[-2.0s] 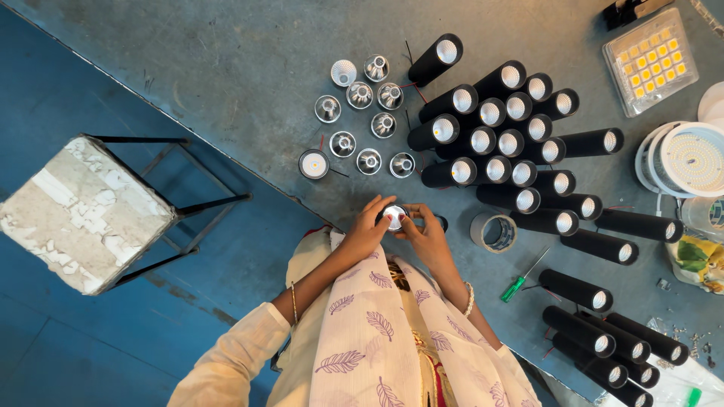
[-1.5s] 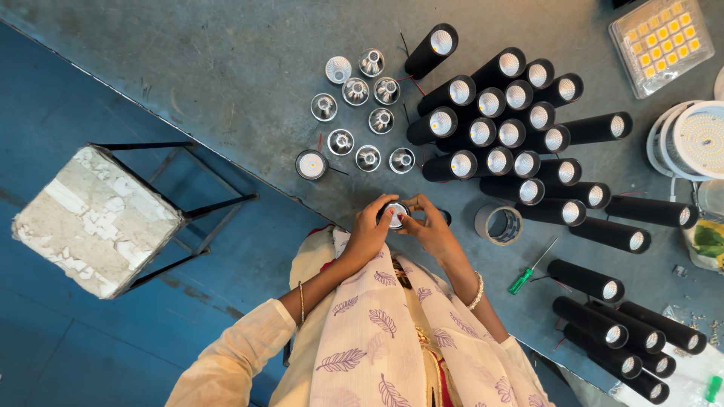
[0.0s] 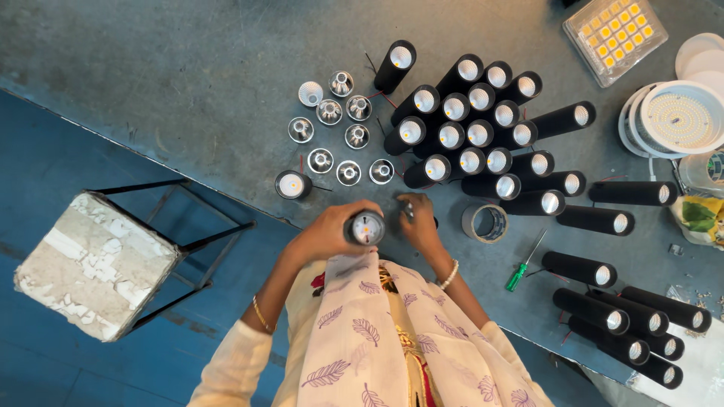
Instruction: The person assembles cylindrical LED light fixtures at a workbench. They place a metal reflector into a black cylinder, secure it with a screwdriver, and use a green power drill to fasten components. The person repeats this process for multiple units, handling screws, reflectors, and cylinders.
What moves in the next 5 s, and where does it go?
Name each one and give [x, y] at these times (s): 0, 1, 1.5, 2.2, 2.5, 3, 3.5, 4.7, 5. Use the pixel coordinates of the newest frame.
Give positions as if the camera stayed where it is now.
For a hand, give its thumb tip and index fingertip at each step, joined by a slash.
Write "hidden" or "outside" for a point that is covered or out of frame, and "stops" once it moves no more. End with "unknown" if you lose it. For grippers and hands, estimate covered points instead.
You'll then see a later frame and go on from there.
black cylindrical LED housing: [365, 228] [374, 261] [378, 282] [462, 339] outside outside [678, 386] [696, 375] [695, 375]
left hand: [374, 252]/[379, 216] [379, 284]/[390, 243] [394, 306]/[398, 265] [492, 375]/[526, 345] outside outside outside/[692, 388] [693, 392]/[710, 374] [693, 392]/[711, 374]
right hand: [403, 213]/[401, 199] [414, 227]/[427, 207] [426, 245]/[442, 227] [460, 305]/[462, 289] [525, 386]/[523, 365] outside/[603, 397] [642, 376]/[639, 367] outside outside

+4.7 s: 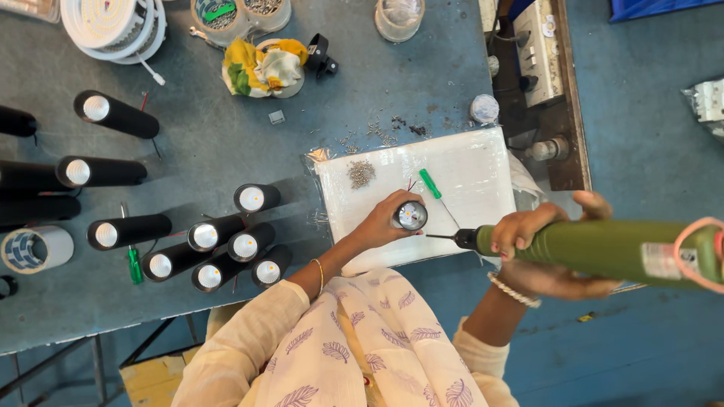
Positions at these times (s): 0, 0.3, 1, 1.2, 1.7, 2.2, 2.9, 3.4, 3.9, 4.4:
olive green power drill: [594, 249] [571, 254] [513, 234] [509, 238] [516, 238] [528, 238] [517, 233] [540, 235] [515, 243] [513, 244]
right hand: [629, 286]/[580, 204] [586, 292]/[532, 222] [522, 269]/[479, 209] [515, 273]/[476, 210] [527, 270]/[489, 209] [538, 270]/[506, 207] [528, 265]/[499, 203] [554, 267]/[515, 205] [523, 277]/[486, 212] [521, 280]/[484, 213]

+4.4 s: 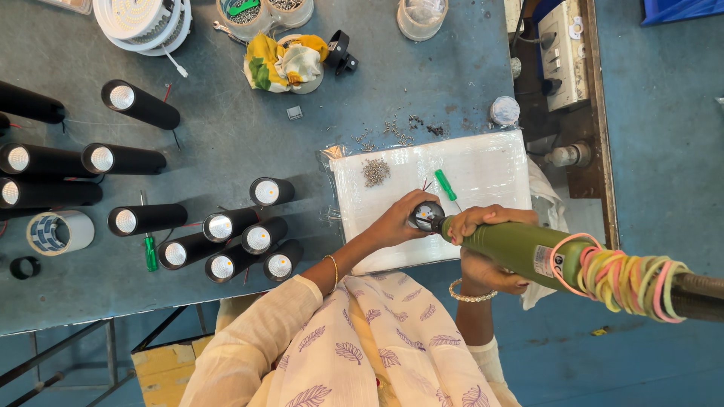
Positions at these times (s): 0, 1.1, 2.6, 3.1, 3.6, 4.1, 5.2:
olive green power drill: [527, 250] [620, 263] [657, 184] stops
small green-handled screwdriver: [450, 191] [450, 191] [446, 189] [502, 205] [467, 219] [461, 218] [463, 224]
right hand: [534, 288]/[498, 217] [627, 291]/[570, 215] [436, 193]/[451, 181] [495, 206]/[514, 199] [461, 215]/[478, 210] [457, 212]/[472, 209] [457, 219]/[470, 215]

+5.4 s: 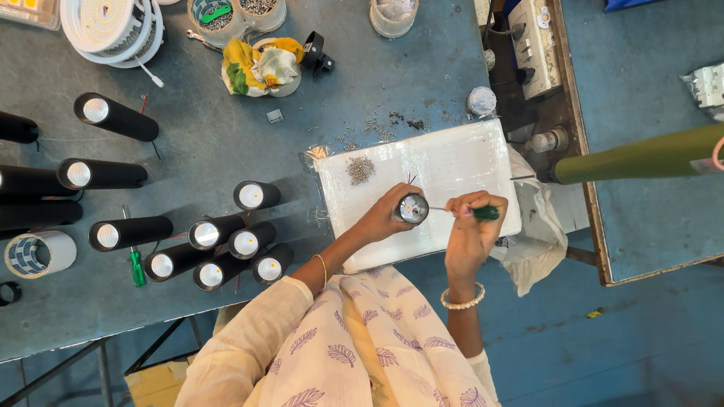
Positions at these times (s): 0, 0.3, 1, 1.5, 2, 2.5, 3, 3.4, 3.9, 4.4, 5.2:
olive green power drill: [639, 158] [639, 158] [639, 158] [639, 158] [639, 158] [639, 158] [639, 158] [639, 158] [602, 166] [526, 233] [492, 215]
small green-handled screwdriver: [471, 211] [455, 212] [438, 204] [436, 205] [447, 207] [445, 209] [489, 219] [462, 196] [413, 162] stops
right hand: [473, 208]/[476, 209] [501, 203]/[474, 224] [468, 190]/[454, 217] [465, 190]/[453, 217] [475, 196]/[464, 222] [473, 201]/[461, 225] [544, 211]/[516, 227] [491, 188]/[482, 186] [703, 178]/[649, 136] [592, 238]/[528, 227] [540, 257]/[498, 207]

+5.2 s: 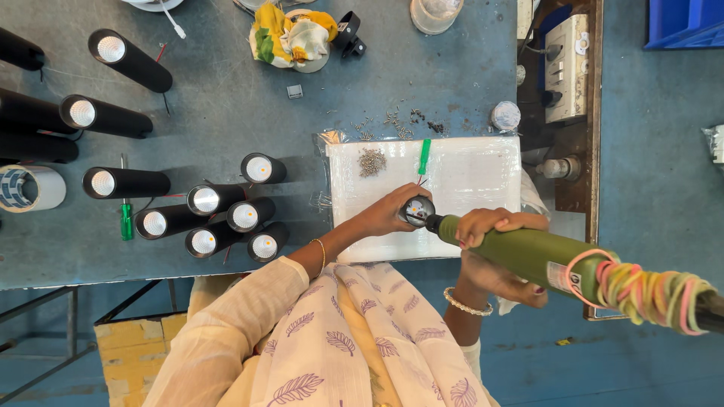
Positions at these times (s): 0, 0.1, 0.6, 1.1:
olive green power drill: [526, 253] [525, 250] [525, 242] [502, 246]
right hand: [543, 289]/[508, 229] [538, 286]/[504, 228] [539, 284]/[505, 225] [511, 296]/[481, 226]

